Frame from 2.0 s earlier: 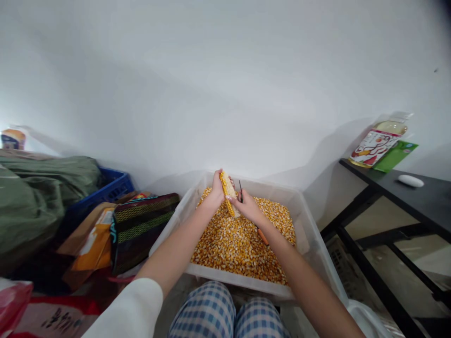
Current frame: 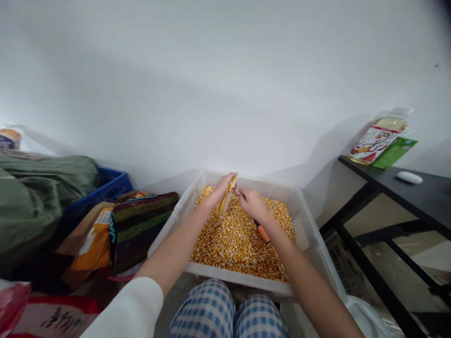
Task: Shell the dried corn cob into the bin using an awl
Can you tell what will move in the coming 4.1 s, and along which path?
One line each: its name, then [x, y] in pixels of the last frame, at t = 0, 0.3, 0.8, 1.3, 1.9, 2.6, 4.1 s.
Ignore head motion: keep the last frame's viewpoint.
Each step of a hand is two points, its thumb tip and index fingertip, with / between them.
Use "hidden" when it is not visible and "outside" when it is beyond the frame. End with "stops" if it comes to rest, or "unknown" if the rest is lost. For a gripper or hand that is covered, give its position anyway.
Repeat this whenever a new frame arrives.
left hand: [236, 172]/[237, 184] [233, 170]/[235, 182] [235, 172]/[235, 182] [235, 173]/[236, 183] [242, 181]/[239, 187] [239, 177]/[237, 186] [240, 178]/[241, 185]

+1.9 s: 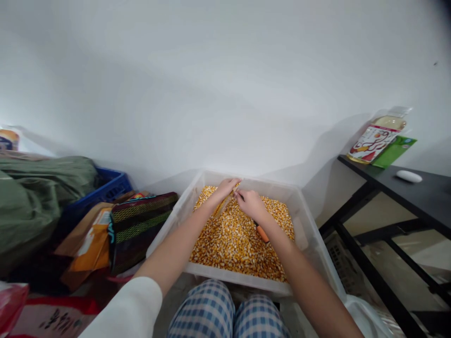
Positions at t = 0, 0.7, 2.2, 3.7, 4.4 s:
left hand: [242, 181]/[238, 187] [238, 177]/[236, 185] [239, 178]/[241, 185] [231, 173]/[234, 184] [244, 187]/[238, 197]

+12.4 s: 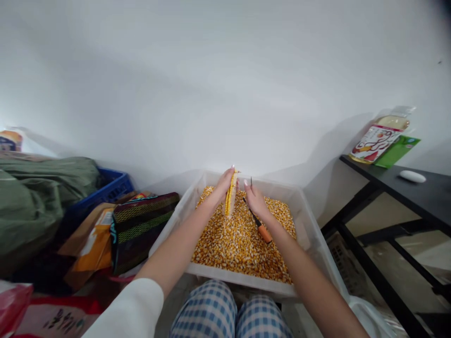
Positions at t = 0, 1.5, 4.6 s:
partly shelled dried corn cob: [231, 193] [220, 194] hidden
left hand: [235, 167]/[240, 174] [238, 178]/[233, 192] unknown

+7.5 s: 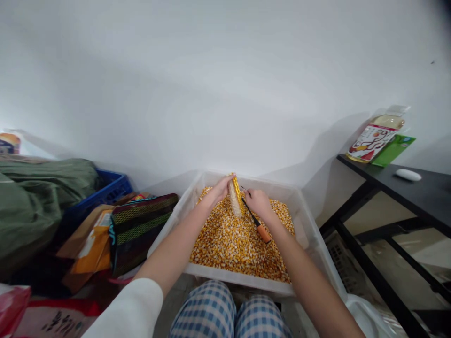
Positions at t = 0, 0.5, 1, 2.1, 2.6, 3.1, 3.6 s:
left hand: [236, 175]/[235, 177] [240, 179]/[238, 179] [238, 178]/[235, 179] [241, 182]/[237, 186] [240, 185]/[239, 188] [239, 181]/[238, 185] [239, 178]/[238, 183]

